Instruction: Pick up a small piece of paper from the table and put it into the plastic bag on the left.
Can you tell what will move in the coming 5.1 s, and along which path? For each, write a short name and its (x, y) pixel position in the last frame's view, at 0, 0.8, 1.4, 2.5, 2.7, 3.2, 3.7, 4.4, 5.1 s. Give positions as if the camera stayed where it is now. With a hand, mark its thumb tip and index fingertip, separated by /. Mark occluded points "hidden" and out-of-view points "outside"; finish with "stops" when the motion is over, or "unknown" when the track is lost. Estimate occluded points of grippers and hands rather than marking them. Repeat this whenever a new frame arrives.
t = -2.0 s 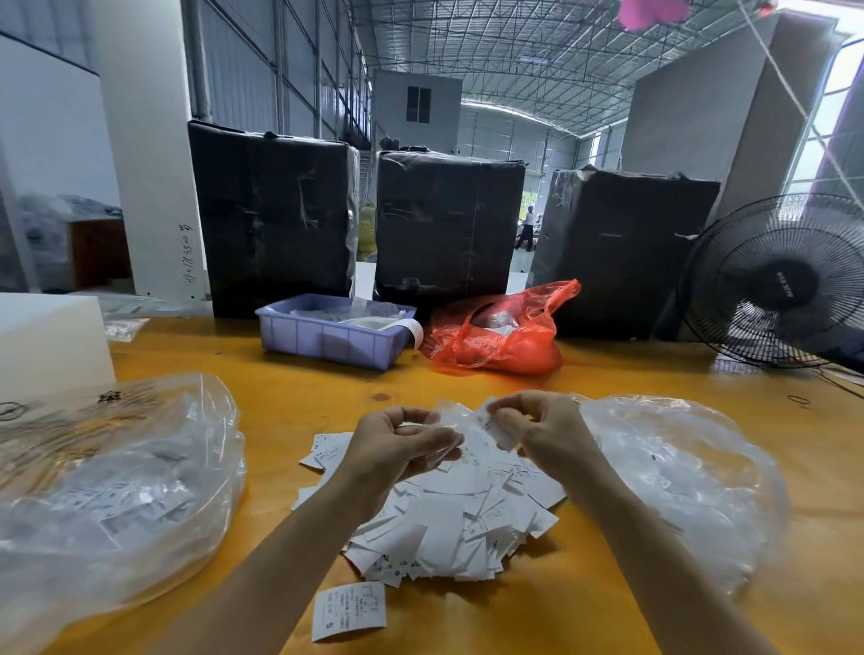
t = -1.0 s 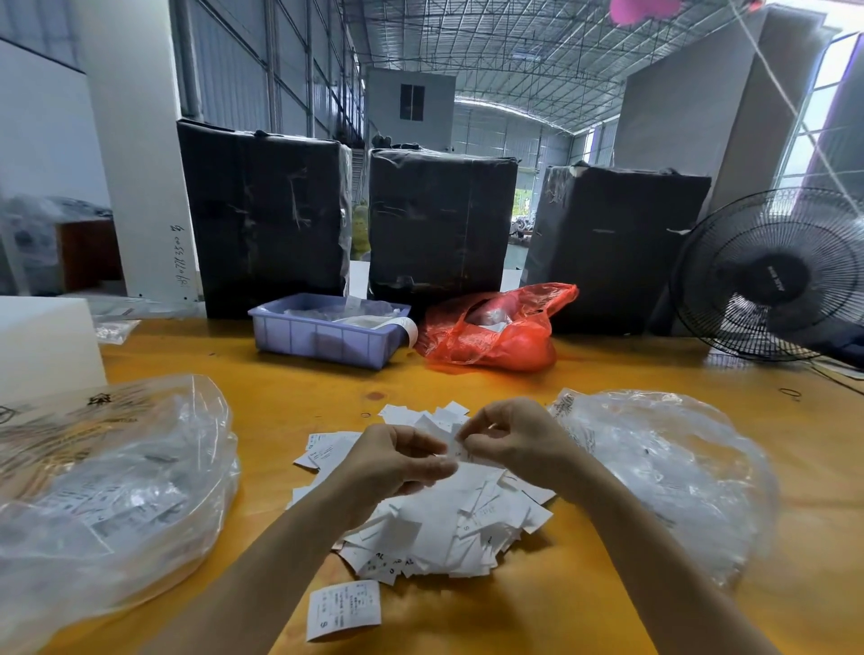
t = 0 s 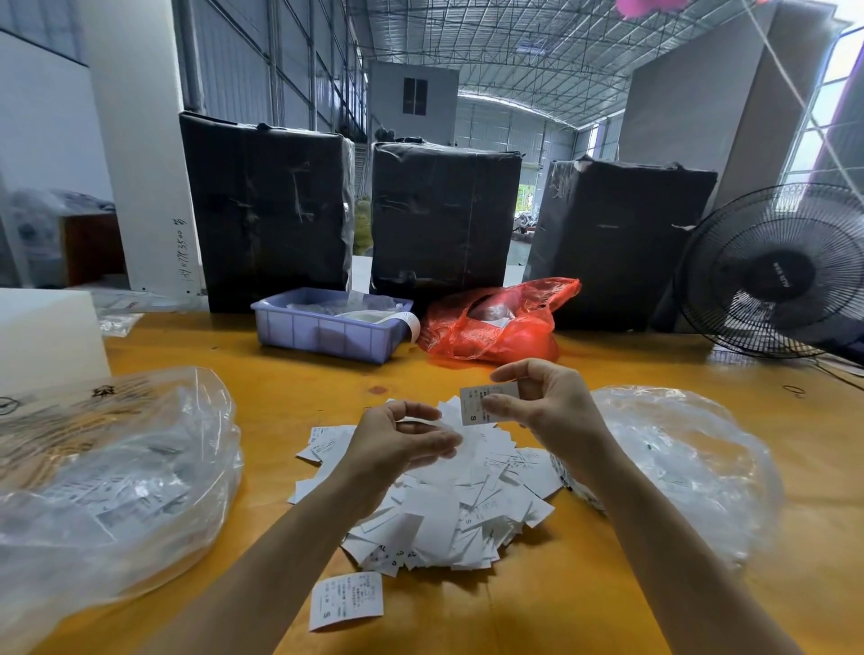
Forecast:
left hand: (462, 441)/(444, 416) (448, 426)/(439, 415) (456, 426)/(441, 411) (459, 433)/(441, 413) stops
right hand: (478, 400)/(487, 380) (475, 411)/(482, 398) (480, 402)/(487, 396) (482, 406)/(481, 396) (495, 398)/(487, 394) (469, 419)/(472, 405) (474, 408)/(474, 387) (473, 428)/(469, 412) (470, 427)/(469, 412)

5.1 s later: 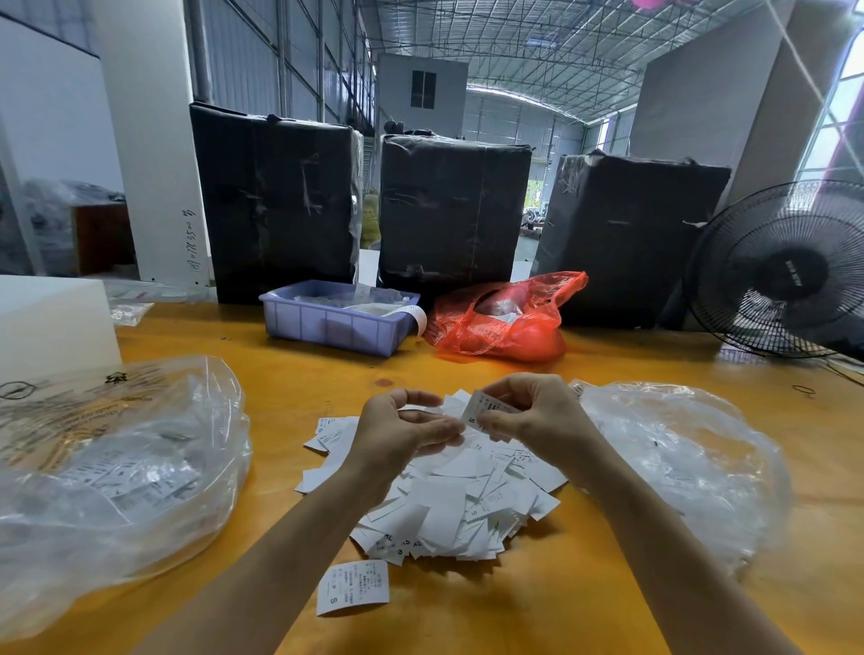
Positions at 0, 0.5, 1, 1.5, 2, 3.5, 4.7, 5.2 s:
small white printed paper label: (487, 412) (479, 428) (461, 438) (430, 425) (434, 441) hidden hidden hidden
small clear plastic sleeve: (450, 409) (455, 420) (459, 436) (430, 425) (434, 438) hidden hidden hidden
left hand: (463, 425)/(443, 401) (470, 435)/(453, 408) (468, 420)/(463, 414) (436, 393)/(433, 402) (454, 414)/(447, 414) (449, 468)/(445, 458) (449, 406)/(443, 421) (450, 402)/(442, 433)
right hand: (477, 420)/(477, 405) (470, 451)/(470, 416) (468, 413)/(466, 408) (431, 442)/(432, 394) (456, 419)/(450, 409) (646, 438)/(673, 454) (449, 417)/(443, 454) (465, 405)/(468, 426)

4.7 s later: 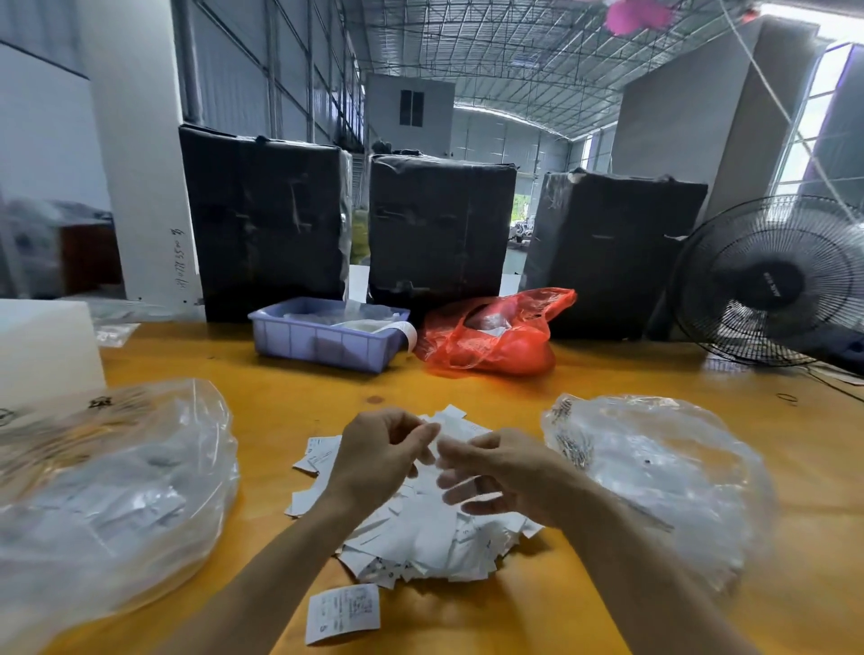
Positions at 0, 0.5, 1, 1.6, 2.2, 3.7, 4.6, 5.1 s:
small white printed paper label: hidden hidden hidden (460, 471) (473, 446) (461, 393) (463, 406) (452, 411)
left hand: (438, 424)/(433, 439) (439, 419)/(432, 451) (441, 457)/(428, 429) (424, 452)/(403, 441) (431, 457)/(412, 442) (463, 455)/(449, 431) (458, 447)/(439, 432) (460, 450)/(439, 433)
right hand: (438, 436)/(433, 473) (454, 423)/(457, 444) (436, 430)/(451, 462) (474, 477)/(497, 487) (472, 447)/(469, 448) (478, 375)/(477, 376) (477, 386)/(469, 381) (468, 394)/(459, 390)

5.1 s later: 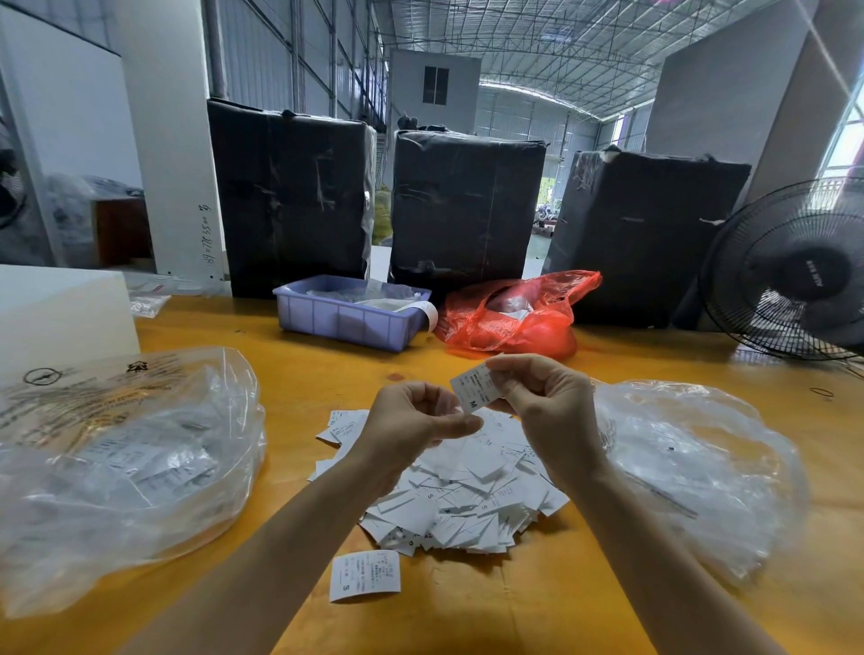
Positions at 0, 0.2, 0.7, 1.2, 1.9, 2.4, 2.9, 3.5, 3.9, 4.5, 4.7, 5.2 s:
small white printed paper label: (477, 388) (482, 384) (476, 388) (462, 413) (520, 364) (504, 378) (508, 380) (509, 379) (499, 388) (476, 421) (468, 426) (469, 404)
left hand: (482, 426)/(461, 409) (480, 424)/(459, 409) (484, 428)/(464, 409) (480, 427)/(451, 389) (467, 403)/(447, 376) (473, 407)/(451, 381) (467, 402)/(444, 378) (468, 405)/(445, 380) (469, 403)/(445, 380) (466, 407)/(449, 385) (468, 414)/(448, 391) (455, 388)/(420, 383)
right hand: (493, 372)/(485, 366) (497, 369)/(489, 361) (479, 388)/(482, 367) (458, 400)/(457, 414) (505, 365)/(526, 322) (488, 374)/(498, 371) (493, 374)/(503, 374) (492, 371)/(504, 369) (483, 383)/(492, 379) (476, 405)/(473, 421) (455, 404)/(457, 415) (480, 376)/(475, 381)

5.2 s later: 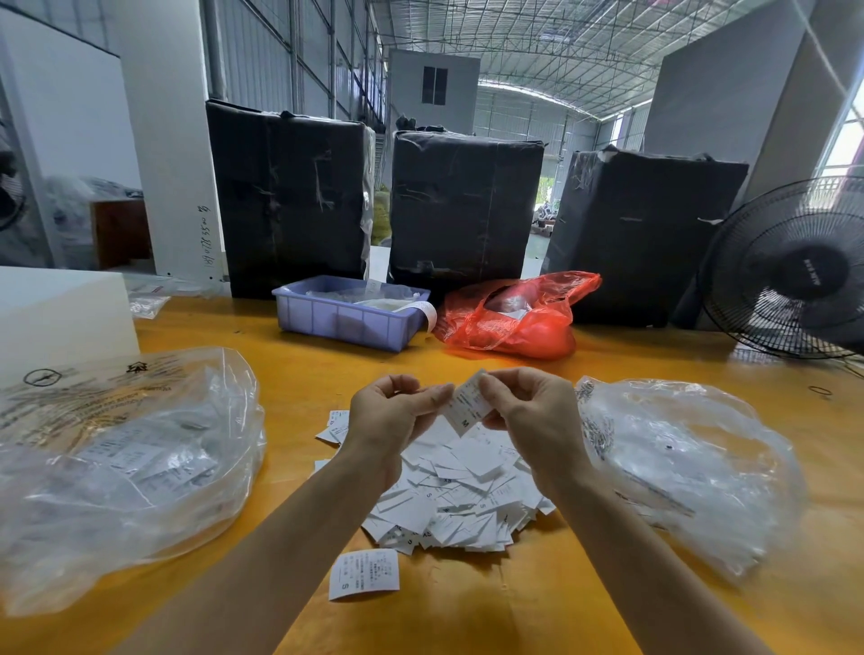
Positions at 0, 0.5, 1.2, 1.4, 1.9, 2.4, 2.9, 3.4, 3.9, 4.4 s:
small white printed paper label: (467, 404) (471, 407) (461, 415) (456, 423) (431, 417) (447, 427) (274, 378) hidden hidden hidden
small clear plastic sleeve: (464, 404) (468, 408) (461, 414) (456, 420) (431, 417) (447, 424) (273, 375) hidden hidden hidden
small clear plastic sleeve: hidden hidden hidden hidden hidden hidden hidden hidden (637, 391) (501, 396)
left hand: (453, 388)/(418, 383) (459, 394)/(414, 390) (463, 396)/(430, 372) (462, 397)/(429, 374) (435, 376)/(410, 377) (449, 416)/(440, 415) (283, 366)/(271, 363) (204, 379)/(157, 373) (484, 455)/(478, 440) (493, 391)/(504, 403)
right hand: (478, 376)/(473, 381) (480, 382)/(478, 391) (474, 387)/(469, 404) (468, 391)/(457, 411) (431, 425)/(435, 383) (465, 404)/(468, 387) (542, 410)/(548, 421) (662, 481)/(675, 475) (621, 421)/(629, 420) (494, 436)/(496, 433)

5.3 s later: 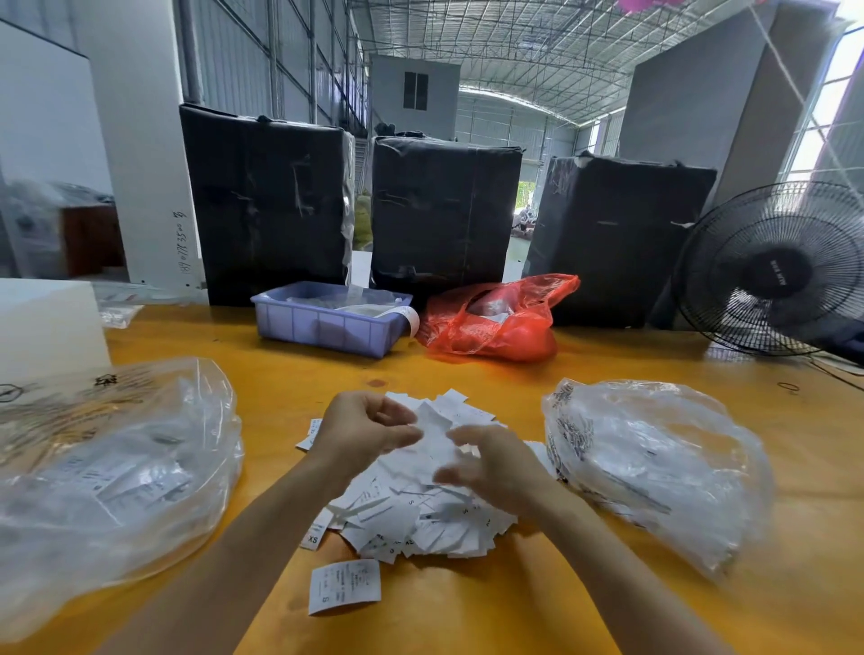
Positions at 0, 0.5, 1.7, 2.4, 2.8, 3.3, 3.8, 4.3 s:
small white printed paper label: hidden (458, 420) (484, 373) (470, 383) (469, 389) (479, 377) (473, 388) (467, 400)
small clear plastic sleeve: (425, 421) (419, 418) (452, 408) (452, 415) (449, 412) stops
left hand: (422, 436)/(413, 424) (413, 418)/(411, 418) (462, 428)/(451, 408) (465, 434)/(451, 415) (457, 424)/(446, 411) (457, 419)/(448, 403) (455, 417)/(446, 401) (451, 409)/(442, 397)
right hand: (429, 475)/(446, 440) (466, 430)/(485, 440) (493, 367)/(489, 342) (475, 378)/(474, 360) (476, 385)/(473, 371) (485, 373)/(487, 363) (479, 382)/(485, 379) (471, 401)/(474, 387)

